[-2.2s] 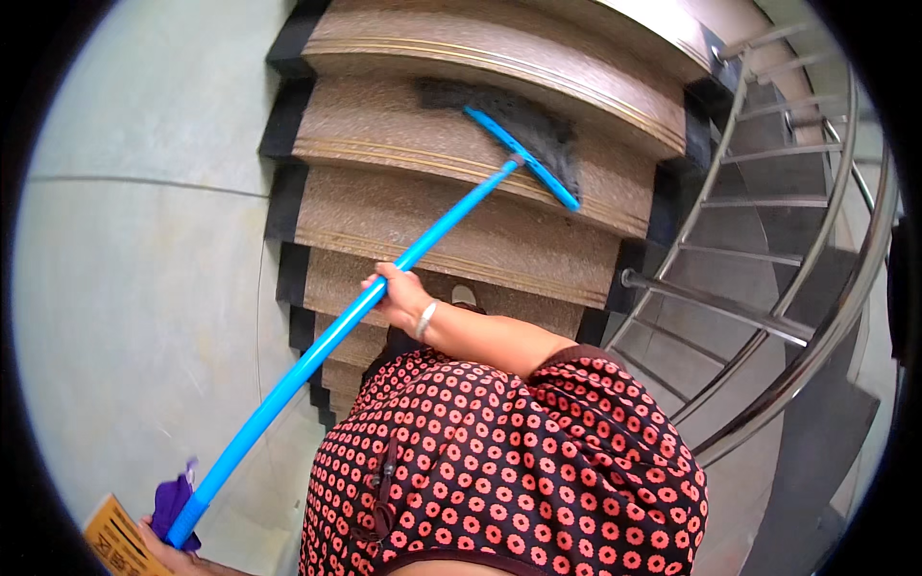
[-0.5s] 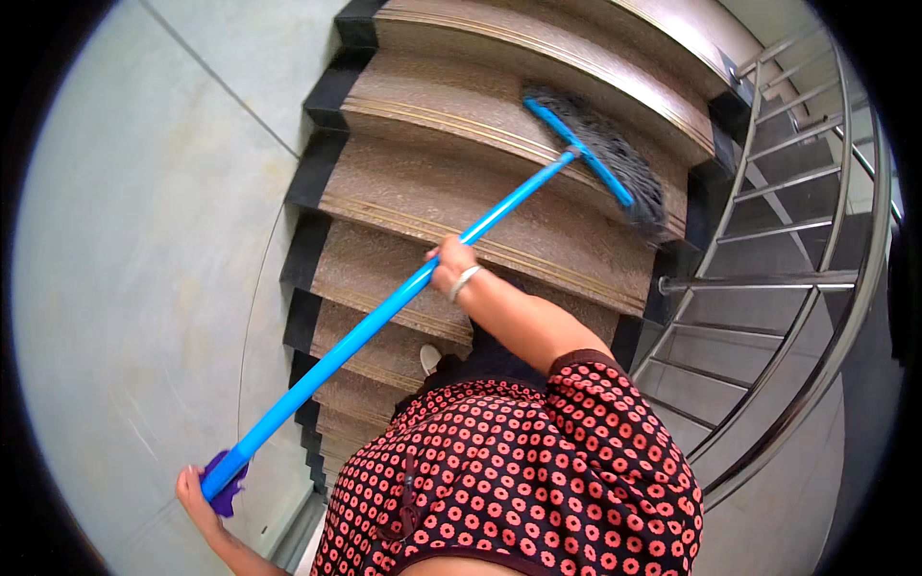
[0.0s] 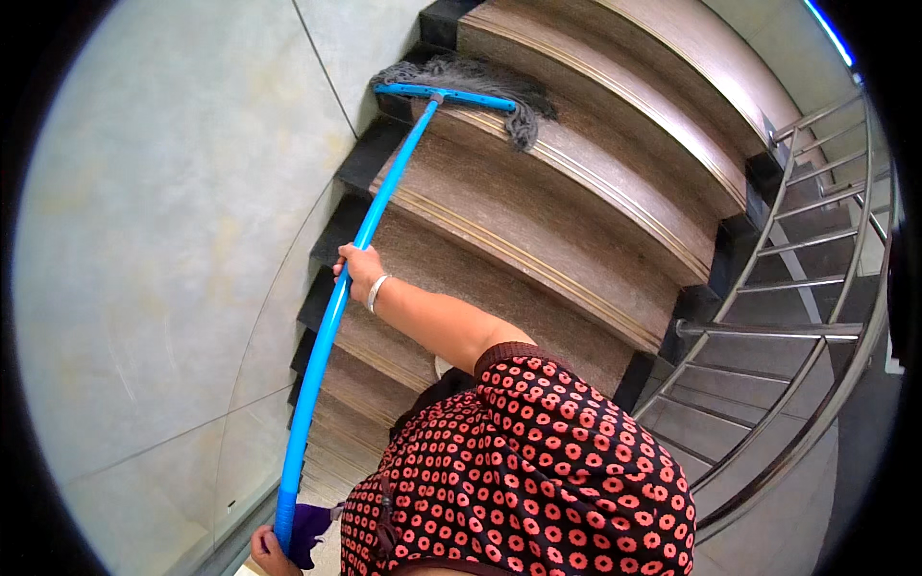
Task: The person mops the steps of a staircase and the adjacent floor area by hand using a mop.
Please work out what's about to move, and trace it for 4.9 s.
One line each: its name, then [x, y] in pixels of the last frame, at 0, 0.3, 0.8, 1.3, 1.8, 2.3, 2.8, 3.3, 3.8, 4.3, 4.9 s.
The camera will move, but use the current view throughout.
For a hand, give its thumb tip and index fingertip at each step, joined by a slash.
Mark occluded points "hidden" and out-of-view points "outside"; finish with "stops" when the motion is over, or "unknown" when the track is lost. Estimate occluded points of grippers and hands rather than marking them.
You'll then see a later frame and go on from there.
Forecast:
blue-handled mop with gray head: [362, 240] [402, 251] [617, 302] [638, 343] [493, 367] [354, 379] [296, 305] [399, 323] [590, 343] [587, 344] [555, 358]
purple cleaning cloth: [307, 530] [269, 532] [354, 462] [442, 464] [299, 538] outside [220, 508] [164, 467] [349, 303] [347, 312] [305, 355]
left hand: [263, 534]/[267, 530] [226, 531]/[243, 531] [323, 448]/[325, 456] [427, 454]/[421, 456] [272, 535]/[280, 539] outside [186, 506]/[199, 512] [129, 453]/[139, 464] [304, 281]/[303, 289] [313, 278]/[313, 290] [278, 333]/[281, 344]
right hand: [342, 250]/[349, 250] [377, 267]/[383, 267] [592, 297]/[592, 302] [640, 313]/[641, 319] [490, 349]/[490, 355] [336, 403]/[339, 405] [310, 277]/[311, 283] [379, 322]/[378, 327] [591, 326]/[590, 331] [600, 329]/[599, 331] [557, 343]/[557, 346]

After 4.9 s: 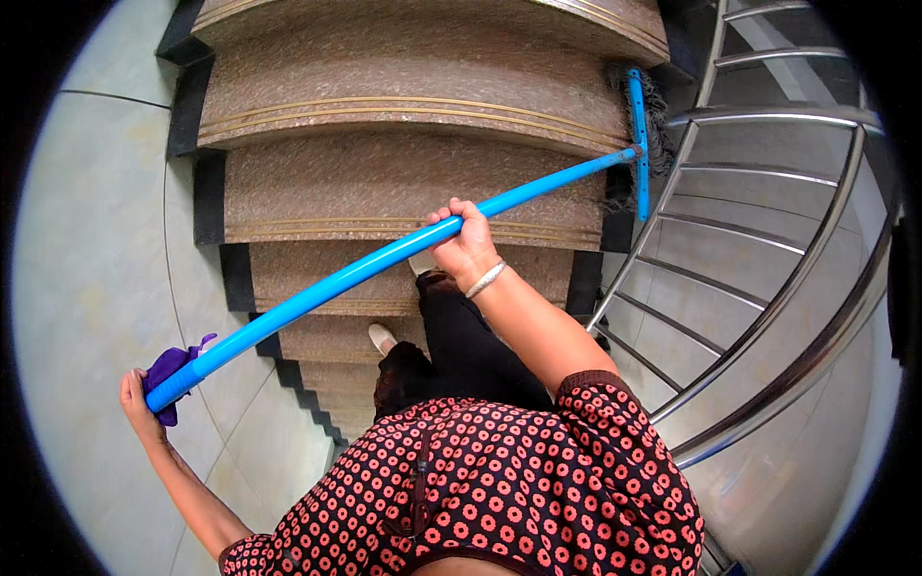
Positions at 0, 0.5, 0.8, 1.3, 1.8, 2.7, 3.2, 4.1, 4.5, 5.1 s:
blue-handled mop with gray head: [449, 226] [354, 309] [336, 302] [398, 288] [272, 418] [235, 403] [362, 392] [406, 371] [428, 340] [316, 418]
purple cleaning cloth: [170, 376] [208, 509] [192, 507] [170, 419] outside outside [183, 511] [199, 442] [155, 370] [214, 471]
left hand: [133, 373]/[145, 380] [179, 505]/[190, 511] [160, 498]/[171, 502] [135, 421]/[146, 423] outside outside [164, 527]/[168, 521] [168, 443]/[173, 437] [123, 385]/[128, 373] [196, 481]/[200, 480]
right hand: [452, 201]/[455, 206] [328, 309]/[332, 311] [313, 299]/[313, 306] [444, 203]/[445, 213] [264, 408]/[266, 411] [232, 406]/[236, 405] [347, 362]/[349, 367] [444, 306]/[447, 312] [458, 286]/[456, 292] [333, 378]/[334, 383]

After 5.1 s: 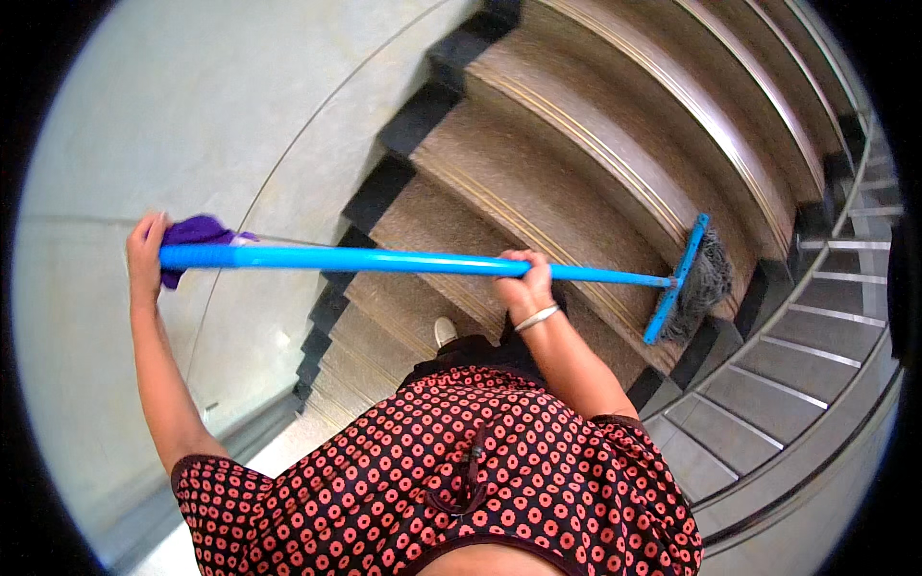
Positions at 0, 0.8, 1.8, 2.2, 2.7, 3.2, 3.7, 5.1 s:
blue-handled mop with gray head: [504, 268] [346, 293] [528, 347] [591, 355] [524, 349] [411, 387] [313, 395] [472, 435]
purple cleaning cloth: [196, 240] [275, 516] [177, 327] [348, 249] [321, 297] [252, 403] [234, 524] [287, 412]
left hand: [155, 222]/[161, 233] [235, 512]/[248, 519] [132, 320]/[143, 319] [298, 223]/[306, 226] [300, 278]/[303, 286] [237, 391]/[242, 394] [215, 519]/[223, 521] [261, 409]/[265, 408]
right hand: [523, 252]/[522, 258] [340, 295]/[345, 294] [515, 332]/[513, 338] [609, 336]/[609, 344] [570, 341]/[569, 348] [444, 361]/[446, 368] [304, 396]/[306, 398] [490, 410]/[488, 415]

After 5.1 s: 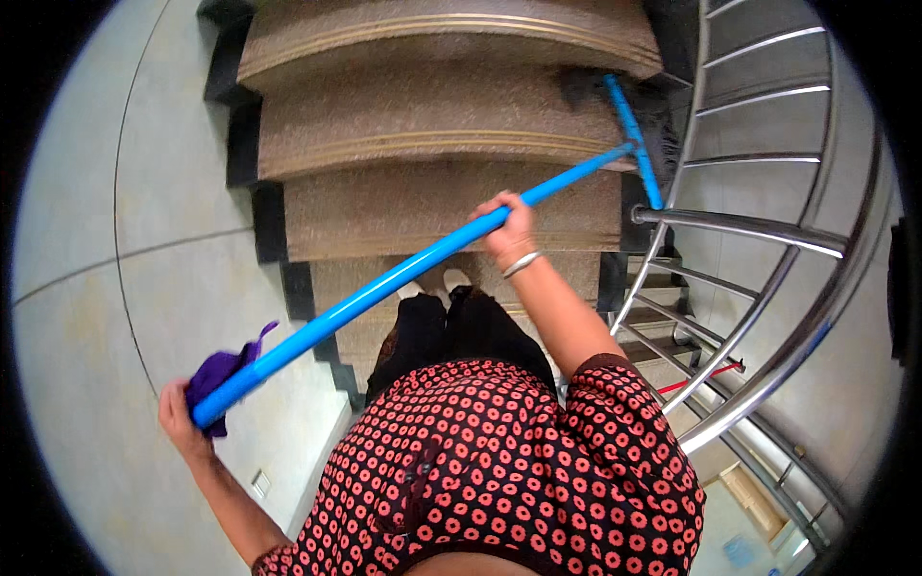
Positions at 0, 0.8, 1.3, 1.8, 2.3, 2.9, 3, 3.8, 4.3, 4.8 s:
blue-handled mop with gray head: [487, 223] [407, 286] [352, 366] [332, 416] [289, 390] [348, 374] [371, 372] [475, 362] [356, 403] [334, 439]
purple cleaning cloth: [219, 380] [267, 412] [303, 500] [387, 573] [324, 527] [260, 527] [253, 516] [292, 447] [261, 532] outside
left hand: [176, 389]/[188, 388] [243, 406]/[254, 409] [285, 503]/[293, 503] outside [307, 542]/[313, 539] [238, 536]/[242, 531] [232, 527]/[236, 521] [260, 456]/[266, 453] [242, 547]/[247, 544] outside
right hand: [497, 194]/[501, 205] [450, 239]/[453, 246] [352, 349]/[358, 352] [336, 420]/[339, 421] [287, 360]/[291, 360] [334, 380]/[336, 384] [354, 375]/[356, 379] [489, 313]/[491, 319] [352, 394]/[352, 397] [336, 439]/[338, 445]

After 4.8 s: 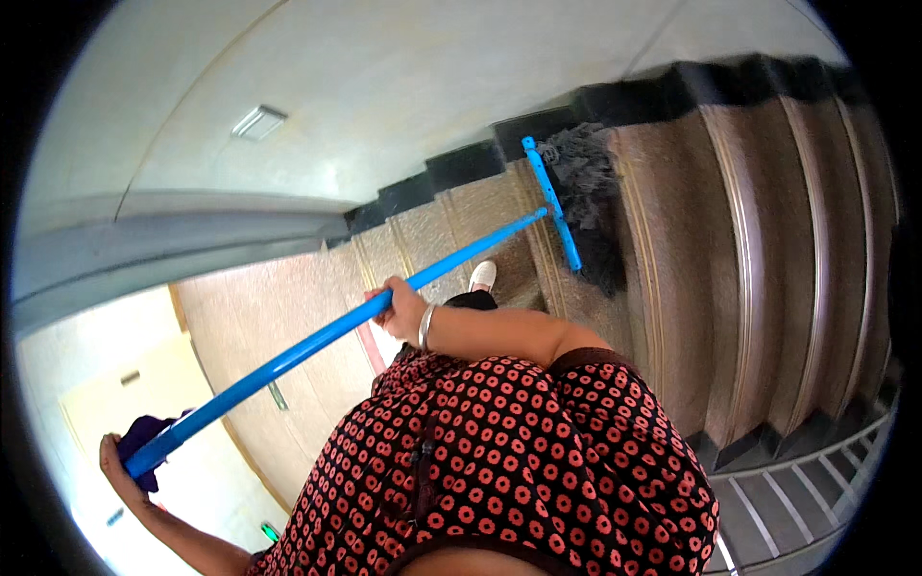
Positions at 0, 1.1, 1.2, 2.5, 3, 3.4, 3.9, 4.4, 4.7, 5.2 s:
blue-handled mop with gray head: [402, 291] [400, 259] [406, 257] [464, 377] [484, 426] [462, 406] [400, 375] [320, 338] [329, 314] [357, 319]
purple cleaning cloth: [145, 446] [160, 362] [156, 355] [233, 265] [367, 347] [341, 333] [278, 320] [214, 404] [259, 400] [218, 382]
left hand: [107, 434]/[120, 443] [114, 382]/[124, 369] [109, 380]/[118, 367] [189, 263]/[202, 249] [350, 337]/[355, 331] [335, 317]/[336, 316] [268, 308]/[271, 309] [198, 393]/[203, 398] [241, 391]/[244, 395] [201, 379]/[204, 373]
right hand: [384, 282]/[376, 291] [457, 206]/[437, 221] [460, 204]/[438, 219] [474, 359]/[469, 362] [531, 414]/[528, 418] [514, 403]/[511, 407] [439, 367]/[438, 372] [320, 328]/[317, 330] [347, 289]/[347, 290] [346, 320]/[344, 322]

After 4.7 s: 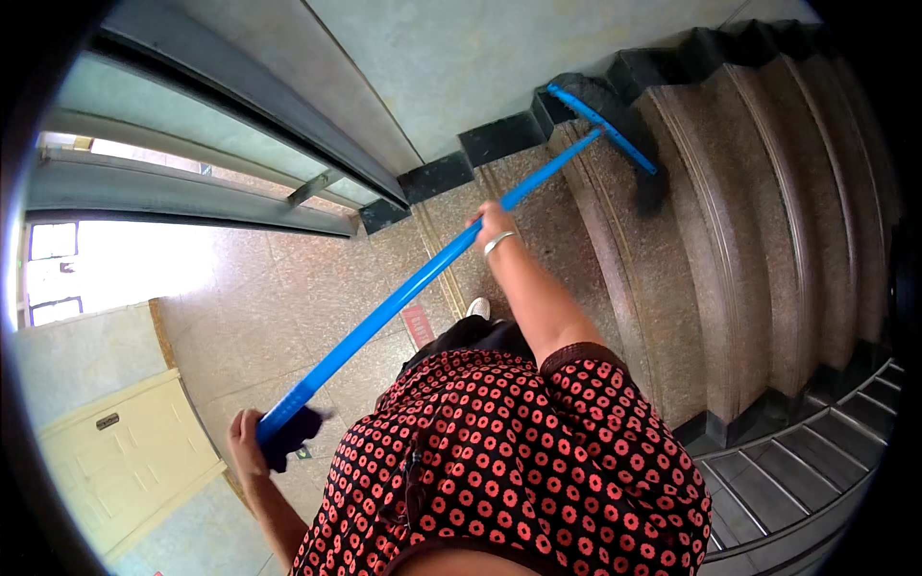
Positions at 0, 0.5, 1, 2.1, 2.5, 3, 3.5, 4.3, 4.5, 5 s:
blue-handled mop with gray head: [474, 230] [517, 247] [592, 371] [434, 351] [330, 276] [333, 300] [359, 372] [385, 445] [393, 439] [411, 420]
purple cleaning cloth: [292, 433] [198, 388] [301, 218] [234, 304] [223, 366] [255, 369] [232, 407] [288, 435] [296, 432] [300, 400]
left hand: [251, 414]/[258, 423] [158, 374]/[168, 365] [263, 176]/[270, 171] [212, 287]/[216, 296] [214, 343]/[220, 347] [249, 358]/[254, 354] [211, 399]/[216, 394] [290, 433]/[291, 430] [293, 428]/[294, 425] [302, 395]/[302, 391]
right hand: [480, 209]/[479, 212] [507, 242]/[502, 247] [594, 358]/[593, 362] [450, 329]/[448, 337] [376, 245]/[374, 250] [385, 255]/[385, 255] [353, 355]/[354, 350] [435, 420]/[431, 426] [441, 414]/[438, 419] [456, 395]/[453, 401]

